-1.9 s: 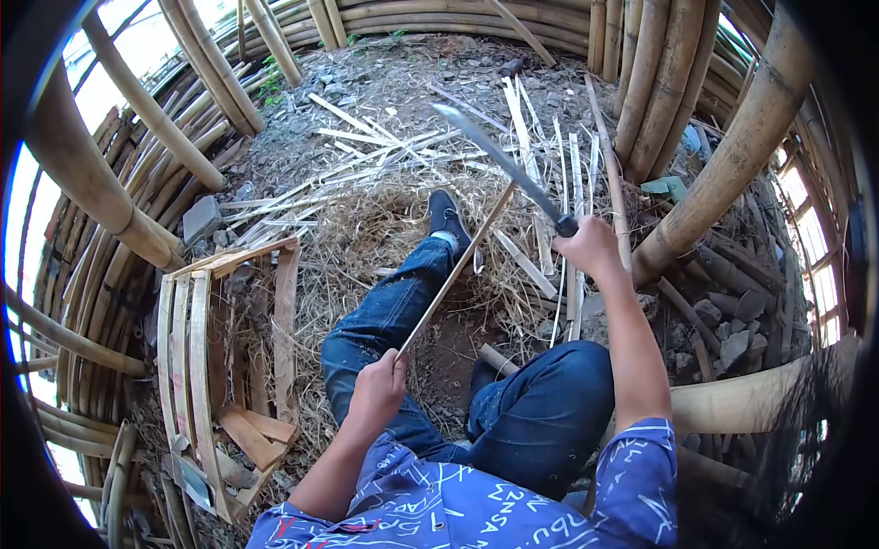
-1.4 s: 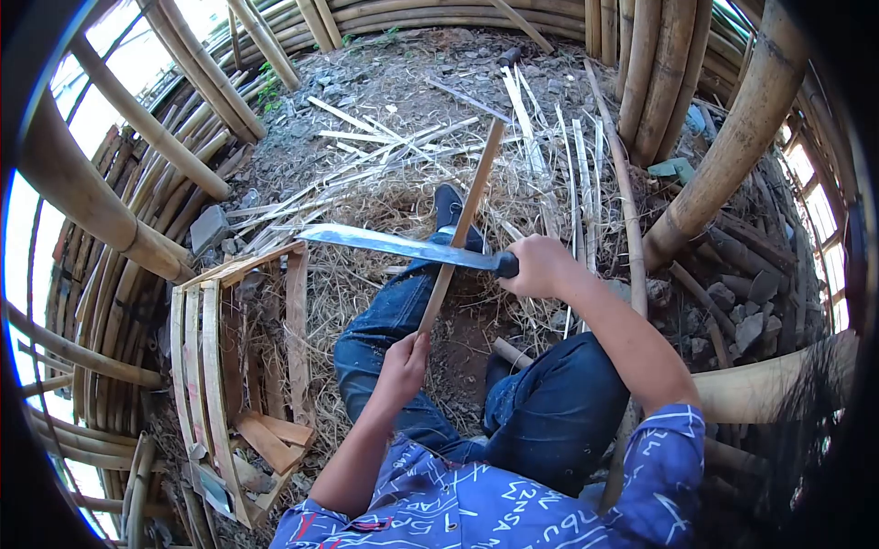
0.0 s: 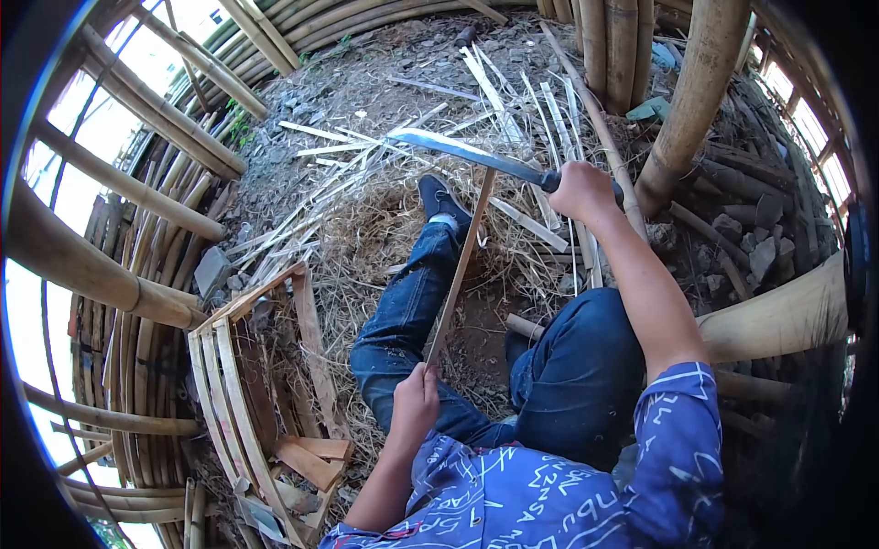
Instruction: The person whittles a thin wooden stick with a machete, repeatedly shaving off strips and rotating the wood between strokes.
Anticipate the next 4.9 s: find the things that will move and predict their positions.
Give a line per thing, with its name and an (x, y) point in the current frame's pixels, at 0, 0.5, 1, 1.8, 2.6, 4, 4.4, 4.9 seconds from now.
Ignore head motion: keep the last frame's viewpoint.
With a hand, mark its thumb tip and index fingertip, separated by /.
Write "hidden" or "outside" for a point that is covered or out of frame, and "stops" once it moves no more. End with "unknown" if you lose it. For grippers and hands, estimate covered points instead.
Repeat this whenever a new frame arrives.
machete with black handle: (494, 162) (483, 172) (520, 135) (419, 142) (430, 227) (428, 202) (430, 201) (438, 195)
thin flat bamboo stick: (449, 306) (447, 317) (424, 290) (435, 282) (446, 291) (431, 296) (436, 302) (441, 304)
left hand: (432, 363)/(432, 373) (427, 367)/(422, 376) (414, 349)/(414, 358) (427, 314)/(433, 337) (441, 319)/(447, 344) (428, 323)/(435, 346) (431, 334)/(436, 355) (437, 337)/(441, 359)
right hand: (558, 189)/(568, 184) (550, 195)/(555, 188) (578, 188)/(591, 187) (502, 204)/(510, 199) (519, 221)/(524, 209) (514, 211)/(519, 203) (516, 207)/(520, 198) (524, 205)/(530, 201)

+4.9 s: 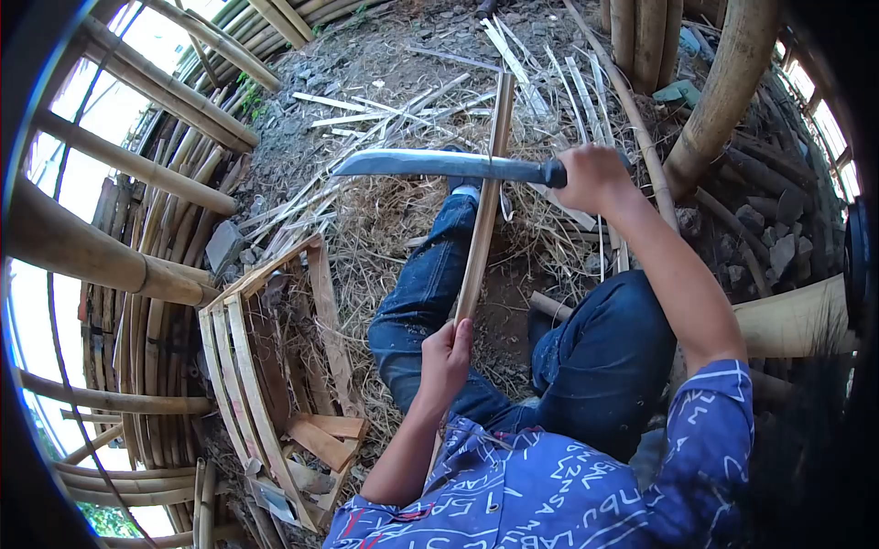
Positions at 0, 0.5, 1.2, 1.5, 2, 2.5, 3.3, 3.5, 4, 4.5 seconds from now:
machete with black handle: (470, 165) (487, 172) (489, 145) (483, 185) (499, 144) (501, 135) (511, 128) (486, 165) (486, 171) (518, 124)
right hand: (561, 180)/(567, 175) (576, 181)/(580, 172) (579, 177)/(581, 167) (578, 185)/(578, 176) (584, 173)/(588, 169) (583, 162)/(589, 161) (592, 166)/(596, 163) (583, 184)/(586, 176) (591, 178)/(594, 173) (602, 164)/(607, 158)

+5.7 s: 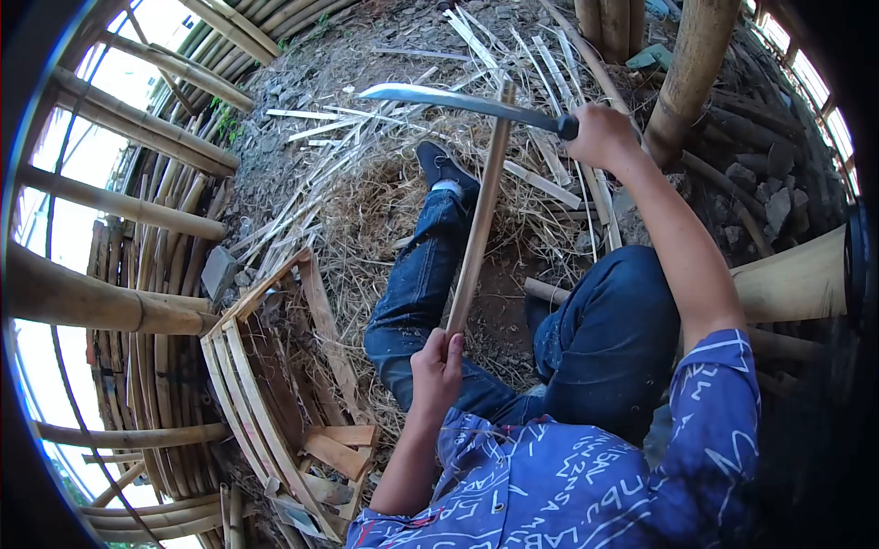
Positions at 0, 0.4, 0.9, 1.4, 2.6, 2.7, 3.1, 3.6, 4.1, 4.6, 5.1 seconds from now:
machete with black handle: (483, 106) (480, 104) (469, 125) (470, 126) (530, 92) (543, 92) (571, 81) (442, 89) (420, 244) (424, 241) (405, 164)
thin flat bamboo stick: (464, 291) (461, 292) (464, 298) (464, 298) (477, 299) (464, 293) (468, 273) (465, 228) (472, 221) (456, 238) (445, 250)
left hand: (458, 330)/(453, 345) (456, 331)/(451, 347) (456, 339)/(448, 352) (458, 336)/(449, 353) (465, 335)/(458, 350) (460, 332)/(458, 348) (465, 305)/(467, 324) (462, 266)/(464, 289) (482, 274)/(474, 284) (465, 285)/(463, 300) (446, 291)/(451, 311)
right hand: (576, 135)/(578, 128) (575, 132)/(578, 127) (564, 142)/(566, 135) (569, 141)/(570, 133) (598, 136)/(604, 136) (608, 143)/(616, 143) (579, 127)/(584, 135) (538, 152)/(542, 145) (489, 247)/(513, 205) (493, 235)/(525, 194) (489, 188)/(532, 166)

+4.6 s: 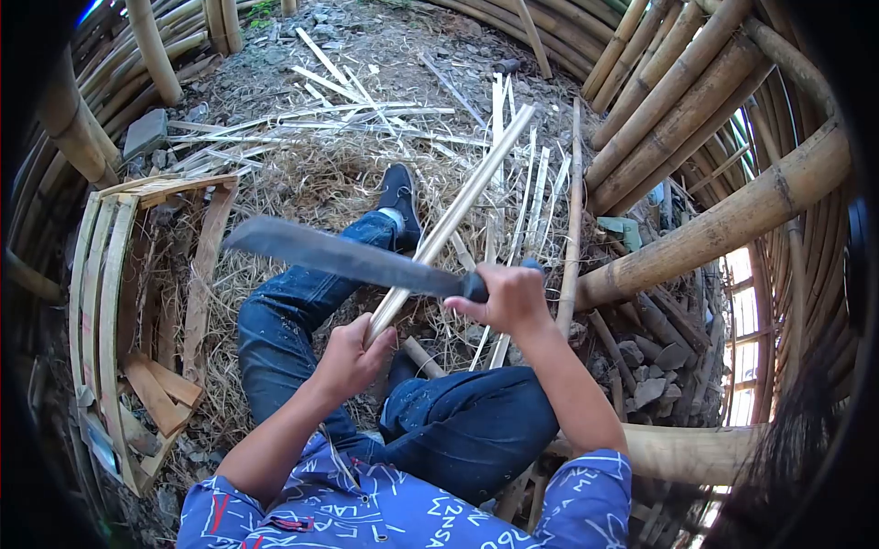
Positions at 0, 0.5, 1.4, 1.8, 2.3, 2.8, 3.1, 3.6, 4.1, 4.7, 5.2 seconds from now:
machete with black handle: (378, 265) (415, 192) (364, 270) (373, 265) (411, 181) (396, 236) (414, 230) (408, 225) (456, 175) (472, 169) (420, 231)
thin flat bamboo stick: (407, 281) (397, 288) (416, 299) (418, 300) (412, 309) (407, 318) (410, 321) (400, 320) (396, 316) (393, 326) (400, 323)
left hand: (392, 327)/(378, 336) (379, 325)/(368, 342) (377, 352)/(364, 362) (378, 354)/(363, 363) (375, 362)/(359, 372) (368, 375)/(350, 381) (364, 383)/(346, 388) (350, 376)/(334, 383) (349, 369)/(333, 376) (349, 381)/(333, 388) (348, 378)/(333, 385)
right hand: (444, 301)/(484, 282) (476, 267)/(508, 268) (452, 316)/(494, 288) (465, 307)/(513, 279) (484, 292)/(526, 276) (485, 291)/(532, 275) (508, 294)/(546, 270) (487, 306)/(528, 285) (507, 273)/(542, 270) (514, 272)/(549, 268) (502, 301)/(539, 277)

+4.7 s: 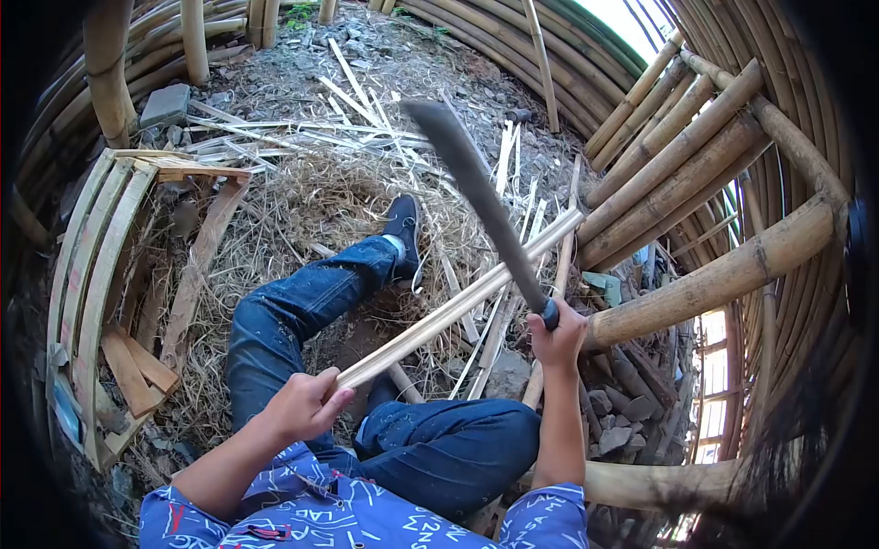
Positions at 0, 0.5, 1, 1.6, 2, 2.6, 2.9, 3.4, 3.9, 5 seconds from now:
machete with black handle: (492, 215) (440, 264) (495, 225) (479, 252) (537, 218) (553, 218) (570, 220) (572, 295) (564, 246) (406, 292)
thin flat bamboo stick: (401, 346) (407, 345) (412, 341) (403, 349) (393, 357) (397, 353) (394, 354) (381, 301) (419, 305) (418, 320)
left hand: (353, 391)/(334, 396) (352, 389)/(334, 394) (362, 387)/(342, 391) (347, 398)/(328, 402) (340, 400)/(322, 406) (341, 398)/(321, 406) (341, 400)/(324, 407) (357, 348)/(351, 360) (405, 334)/(395, 350) (407, 345)/(394, 358)
right hand: (517, 311)/(544, 312) (506, 335)/(536, 318) (523, 312)/(553, 312) (527, 334)/(557, 315) (544, 317)/(564, 315) (553, 313)/(569, 317) (563, 296)/(566, 307) (581, 289)/(557, 312) (563, 298)/(542, 314) (473, 336)/(501, 324)

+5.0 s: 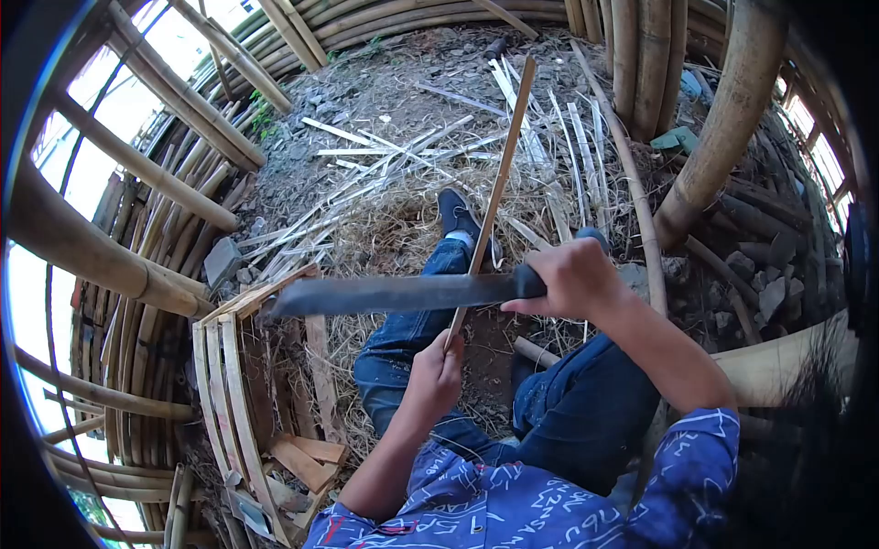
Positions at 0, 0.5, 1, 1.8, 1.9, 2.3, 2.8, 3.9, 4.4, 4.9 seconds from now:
machete with black handle: (426, 291) (449, 219) (454, 210) (462, 207) (447, 237) (474, 197) (455, 209) (504, 145) (482, 152) (433, 166)
thin flat bamboo stick: (461, 305) (457, 308) (457, 322) (446, 335) (442, 346) (443, 346) (444, 352) (419, 348) (322, 360) (280, 387)
left hand: (459, 333)/(461, 349) (450, 348)/(449, 364) (443, 367)/(439, 377) (426, 389)/(422, 401) (424, 394)/(420, 404) (420, 400)/(415, 410) (421, 406)/(416, 414) (405, 405)/(405, 413) (327, 396)/(340, 401) (280, 404)/(300, 411)
right hand: (509, 295)/(541, 264) (526, 267)/(562, 244) (534, 258)/(573, 245) (537, 252)/(576, 238) (531, 260)/(572, 243) (540, 251)/(580, 239) (538, 249)/(575, 237) (571, 211)/(598, 222) (561, 217)/(588, 226) (519, 235)/(550, 227)

